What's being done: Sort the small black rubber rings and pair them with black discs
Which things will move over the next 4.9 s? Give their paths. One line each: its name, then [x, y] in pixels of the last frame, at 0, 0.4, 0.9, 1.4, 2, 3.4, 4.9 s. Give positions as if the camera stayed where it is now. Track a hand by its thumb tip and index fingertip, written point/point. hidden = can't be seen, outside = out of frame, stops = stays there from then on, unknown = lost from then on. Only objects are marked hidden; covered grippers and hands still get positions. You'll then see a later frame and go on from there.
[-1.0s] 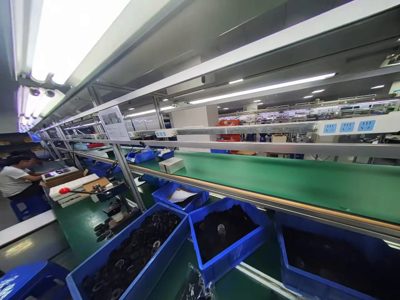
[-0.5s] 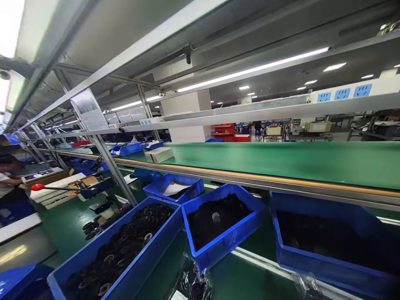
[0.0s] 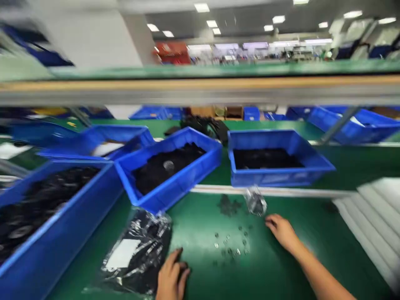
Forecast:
batch of small black discs: [230, 247] [230, 247] [230, 247] [240, 246] [240, 253] [232, 252] [231, 226]
left hand: [188, 274]/[186, 276] [186, 278]/[184, 275] [197, 281]/[197, 271] [235, 259]/[235, 256] [237, 260]/[235, 261] [218, 287]/[206, 251] [243, 248]/[234, 216]
right hand: [269, 228]/[266, 229] [270, 228]/[269, 227] [269, 237]/[267, 235] [268, 236]/[266, 235] [268, 233]/[266, 233] stops

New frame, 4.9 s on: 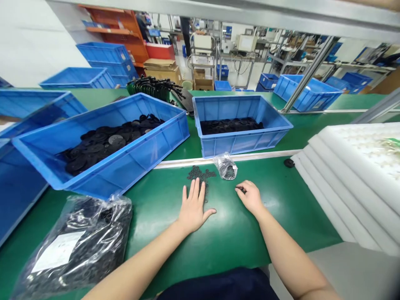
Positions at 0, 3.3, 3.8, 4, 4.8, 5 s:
right hand: [237, 187]/[236, 188] [235, 192]/[234, 190] [209, 229]/[215, 202] [207, 234]/[209, 204] [234, 204]/[235, 192] [237, 195]/[236, 189]

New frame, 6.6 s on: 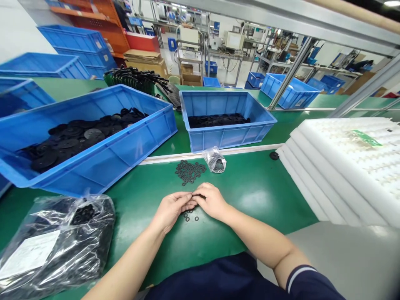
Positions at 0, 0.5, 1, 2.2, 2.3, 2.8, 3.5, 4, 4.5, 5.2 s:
handful of small black discs: hidden hidden hidden hidden hidden [224, 167] [188, 179] [192, 180] [191, 181] [192, 177]
left hand: [193, 196]/[194, 195] [176, 179]/[174, 180] [187, 164]/[181, 163] [168, 197]/[166, 196] [173, 199]/[171, 196] [182, 192]/[179, 192] [182, 180]/[183, 180] [187, 183]/[186, 181] stops
right hand: [193, 198]/[190, 197] [220, 165]/[216, 161] [214, 169]/[216, 161] [216, 162]/[217, 160] [218, 159]/[219, 158] [223, 161]/[223, 162] [184, 182]/[185, 180] [186, 182]/[189, 181] [185, 184]/[188, 182] [189, 182]/[190, 177]

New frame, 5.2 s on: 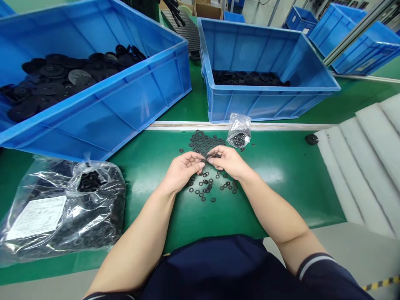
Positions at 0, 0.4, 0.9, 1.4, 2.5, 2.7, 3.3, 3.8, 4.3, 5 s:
handful of small black discs: [213, 156] [216, 152] [210, 163] [213, 156] [213, 159] [210, 160] [215, 155] [217, 153] [219, 156] [209, 160]
left hand: [206, 165]/[204, 160] [202, 161]/[200, 157] [208, 165]/[205, 164] [198, 157]/[197, 155] [204, 162]/[203, 161] [205, 162]/[205, 161] [200, 160]/[199, 159] [200, 163]/[196, 160] [203, 167]/[205, 167] [204, 162]/[205, 161]
right hand: [210, 161]/[210, 155] [217, 152]/[215, 150] [208, 163]/[209, 164] [213, 156]/[212, 155] [209, 161]/[211, 158] [205, 164]/[208, 162] [214, 158]/[214, 154] [221, 151]/[216, 149] [215, 153]/[218, 156] [203, 163]/[206, 161]

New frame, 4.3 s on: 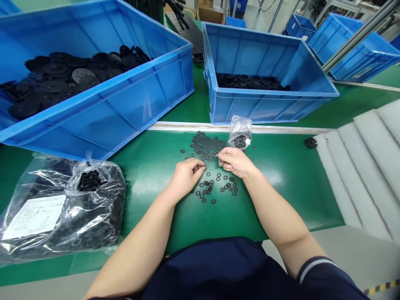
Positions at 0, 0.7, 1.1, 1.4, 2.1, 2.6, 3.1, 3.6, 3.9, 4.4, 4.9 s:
handful of small black discs: [220, 157] [211, 161] [213, 162] [221, 151] [221, 155] [214, 163] [210, 164] [214, 163] [215, 158] [220, 156] [213, 162]
left hand: [205, 168]/[206, 168] [206, 163]/[206, 162] [211, 165]/[209, 164] [201, 159]/[200, 159] [206, 176]/[212, 176] [208, 168]/[207, 166] [209, 164]/[208, 165] [211, 167]/[206, 165] [207, 165]/[205, 162] [201, 159]/[199, 156] [212, 169]/[207, 161]
right hand: [217, 154]/[219, 157] [205, 164]/[208, 162] [206, 165]/[210, 162] [220, 156]/[220, 152] [219, 154]/[220, 154] [210, 165]/[211, 164] [206, 166]/[210, 166] [208, 167]/[209, 164] [213, 161]/[213, 158] [219, 155]/[218, 156] [209, 164]/[212, 166]

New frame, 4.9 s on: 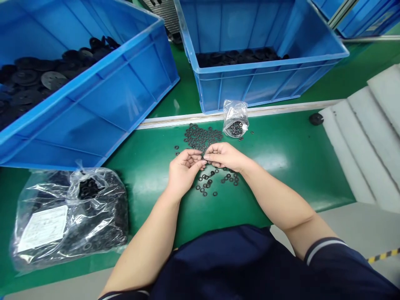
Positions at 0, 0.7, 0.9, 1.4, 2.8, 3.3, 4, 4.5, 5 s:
handful of small black discs: [207, 155] [215, 145] [213, 149] [209, 156] [205, 159] [213, 145] [215, 148] [210, 154] [209, 157]
left hand: [207, 162]/[201, 155] [176, 150]/[176, 149] [178, 153]/[173, 150] [198, 167]/[199, 166] [200, 166]/[200, 163] [177, 152]/[178, 153] [214, 172]/[214, 173] [207, 162]/[204, 158] [206, 163]/[208, 160]
right hand: [203, 157]/[207, 159] [214, 145]/[214, 144] [212, 150]/[211, 147] [204, 160]/[206, 158] [198, 165]/[201, 159] [213, 148]/[212, 146] [214, 147]/[213, 147] [207, 158]/[207, 154] [205, 163]/[209, 158]

